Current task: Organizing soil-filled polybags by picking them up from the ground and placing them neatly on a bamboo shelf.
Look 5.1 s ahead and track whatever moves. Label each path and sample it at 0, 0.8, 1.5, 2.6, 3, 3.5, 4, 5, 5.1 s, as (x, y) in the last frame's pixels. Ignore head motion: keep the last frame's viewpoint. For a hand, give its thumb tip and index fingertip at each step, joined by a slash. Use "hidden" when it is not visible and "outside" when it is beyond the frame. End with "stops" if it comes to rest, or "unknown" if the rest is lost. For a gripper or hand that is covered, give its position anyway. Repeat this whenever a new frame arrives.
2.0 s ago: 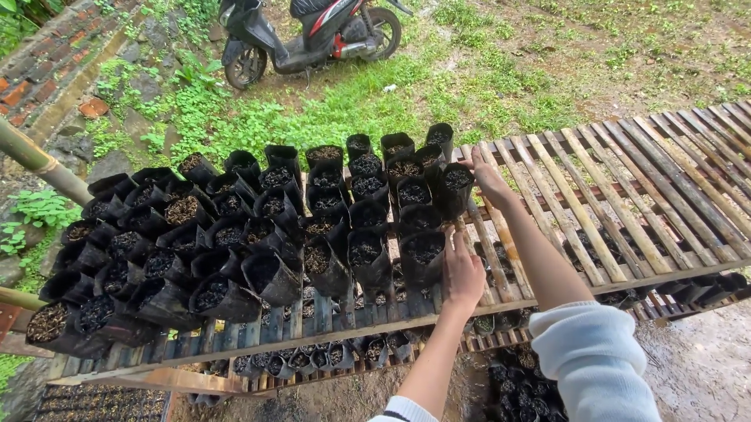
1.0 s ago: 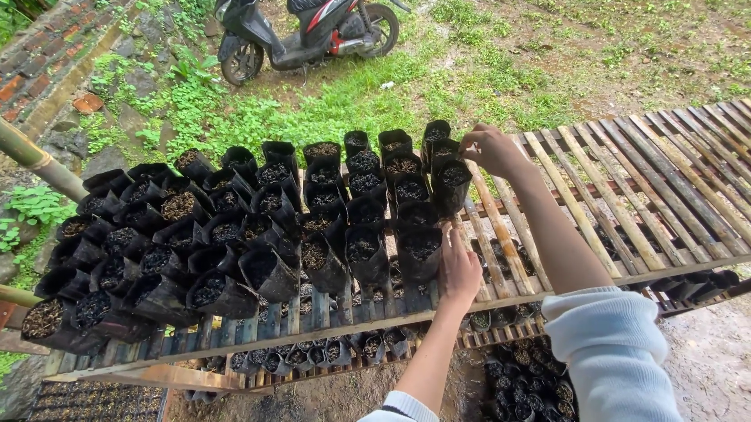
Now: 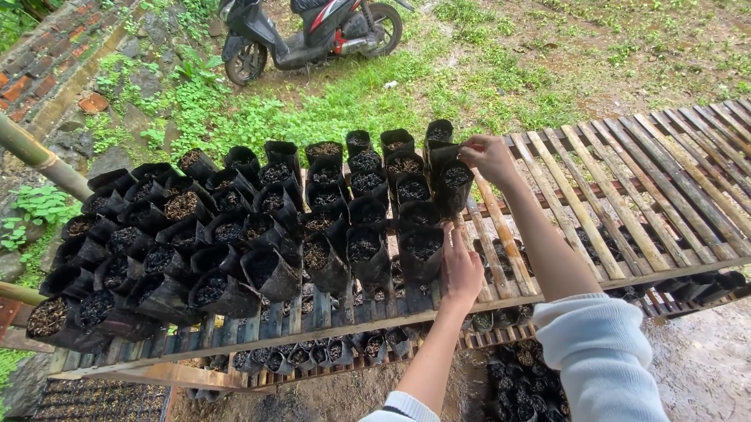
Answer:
left hand: (467, 253)/(461, 231) (468, 251)/(461, 225) (471, 258)/(464, 232) (470, 252)/(461, 227) (469, 252)/(460, 226) (470, 254)/(461, 232) (468, 257)/(464, 228) outside/(480, 406) (471, 418)/(473, 405)
right hand: (460, 151)/(461, 150) (471, 147)/(478, 152) (450, 200)/(466, 188) (450, 200)/(462, 196) (446, 204)/(460, 193) (451, 206)/(476, 183) (498, 252)/(509, 260) (506, 421)/(510, 419) outside/(496, 421)

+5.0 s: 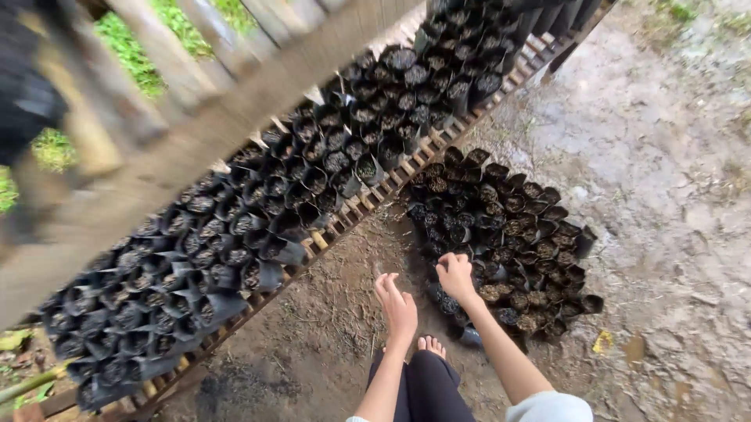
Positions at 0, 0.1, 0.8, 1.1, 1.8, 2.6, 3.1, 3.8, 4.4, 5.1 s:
small black polybag of dark soil: hidden hidden (414, 209) (414, 209) (414, 209) (416, 201) (449, 219) (478, 201) outside outside
left hand: (404, 297)/(398, 276) (400, 290)/(396, 274) (394, 228)/(393, 225) (403, 216)/(400, 215) (402, 211)/(403, 209) (406, 203)/(407, 205) (440, 221)/(442, 227) (469, 227)/(464, 245) unknown
right hand: (438, 267)/(440, 262) (430, 274)/(432, 270) (427, 208)/(428, 205) (423, 217)/(423, 212) (434, 211)/(432, 206) (429, 213)/(432, 206) (441, 239)/(455, 224) (458, 238)/(477, 193) outside outside

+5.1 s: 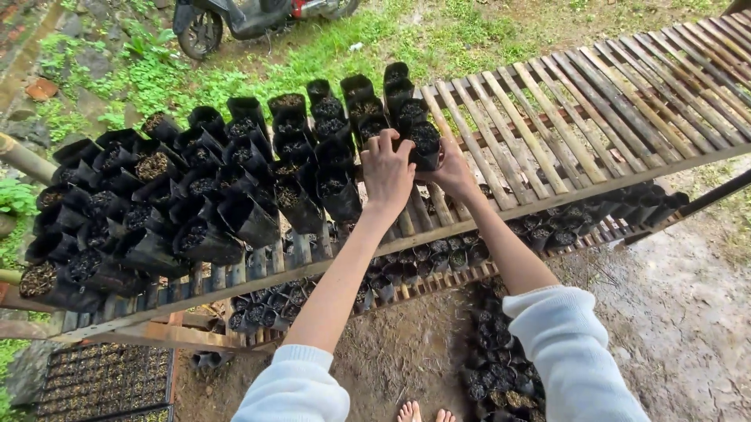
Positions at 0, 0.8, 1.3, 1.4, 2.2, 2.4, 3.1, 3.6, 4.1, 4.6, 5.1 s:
left hand: (410, 167)/(409, 148) (415, 154)/(410, 152) (412, 153)/(407, 151) (410, 154)/(405, 152) (409, 156)/(403, 152) (409, 155)/(404, 153) (410, 156)/(407, 149) (418, 157)/(412, 159) (436, 196)/(423, 201) (441, 228)/(431, 230) (459, 278)/(447, 282)
right hand: (406, 182)/(426, 154) (418, 169)/(429, 142) (409, 174)/(425, 148) (406, 174)/(425, 152) (409, 184)/(430, 158) (416, 185)/(434, 162) (419, 172)/(435, 135) (434, 157)/(444, 160) (439, 192)/(443, 178) (460, 222)/(461, 220) (491, 254)/(490, 256)

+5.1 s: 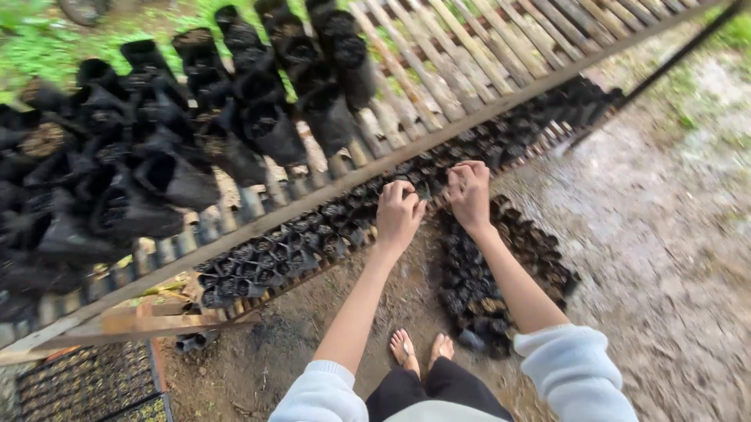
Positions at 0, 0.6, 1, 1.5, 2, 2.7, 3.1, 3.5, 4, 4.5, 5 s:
black polybag of brownish soil: hidden hidden hidden (452, 234) (457, 229) (464, 257) (492, 225) (453, 144) (364, 90) stops
left hand: (424, 203)/(413, 209) (445, 300)/(441, 297) (429, 272)/(429, 273) (432, 210)/(431, 213) (432, 205)/(428, 206) (453, 245)/(455, 251) (484, 211)/(479, 219) (433, 133)/(433, 145) (347, 95)/(340, 96) (338, 99)/(335, 89) (342, 94)/(340, 92)
right hand: (452, 172)/(451, 174) (474, 266)/(478, 265) (458, 262)/(457, 262) (445, 237)/(446, 233) (449, 238)/(448, 236) (454, 261)/(471, 260) (478, 234)/(495, 227) (431, 179)/(456, 158) (367, 126)/(382, 89) (373, 106)/(383, 98) (369, 123)/(383, 105)

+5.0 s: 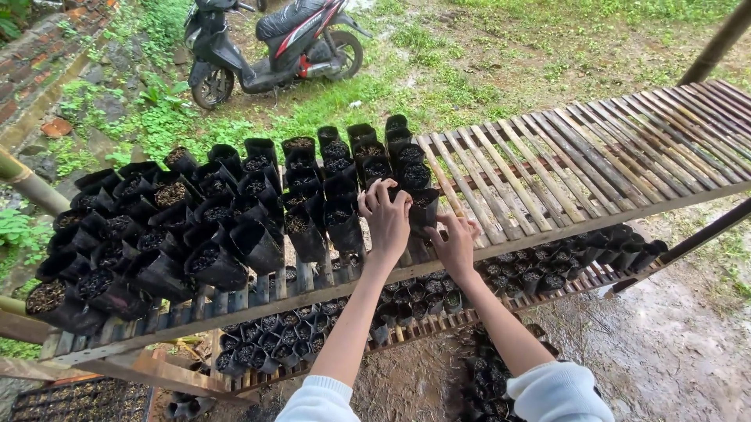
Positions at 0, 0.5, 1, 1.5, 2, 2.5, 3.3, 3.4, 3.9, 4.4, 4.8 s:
left hand: (407, 205)/(406, 204) (408, 206)/(404, 204) (414, 221)/(406, 229) (421, 260)/(425, 255) (425, 251)/(430, 245) (424, 257)/(425, 246) (422, 256)/(421, 246) (423, 255)/(421, 244) (463, 255)/(465, 252) (466, 252)/(461, 235) (465, 255)/(460, 239)
right hand: (422, 230)/(436, 218) (417, 235)/(434, 218) (428, 239)/(439, 220) (436, 242)/(444, 226) (437, 242)/(444, 227) (452, 256)/(455, 237) (485, 274)/(456, 239) (482, 273)/(457, 239) (505, 265)/(469, 242) (515, 266)/(489, 233) (509, 263)/(491, 235)

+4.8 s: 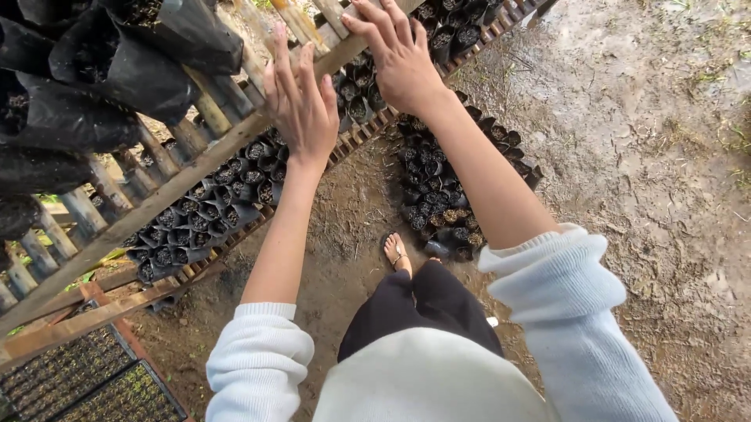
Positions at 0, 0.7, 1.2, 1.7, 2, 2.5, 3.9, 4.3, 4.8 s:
open black polybag partly filled with soil: hidden hidden hidden hidden hidden (416, 190) (463, 92) outside outside
left hand: (324, 72)/(308, 44) (324, 67)/(304, 42) (345, 92)/(324, 75) (431, 192)/(425, 186) (416, 213)/(412, 216) (404, 177)/(397, 180) (442, 88)/(437, 102) outside outside
right hand: (391, 59)/(351, 19) (394, 64)/(356, 17) (408, 62)/(366, 32) (478, 167)/(480, 169) (446, 207)/(448, 207) (421, 197)/(422, 195) unknown

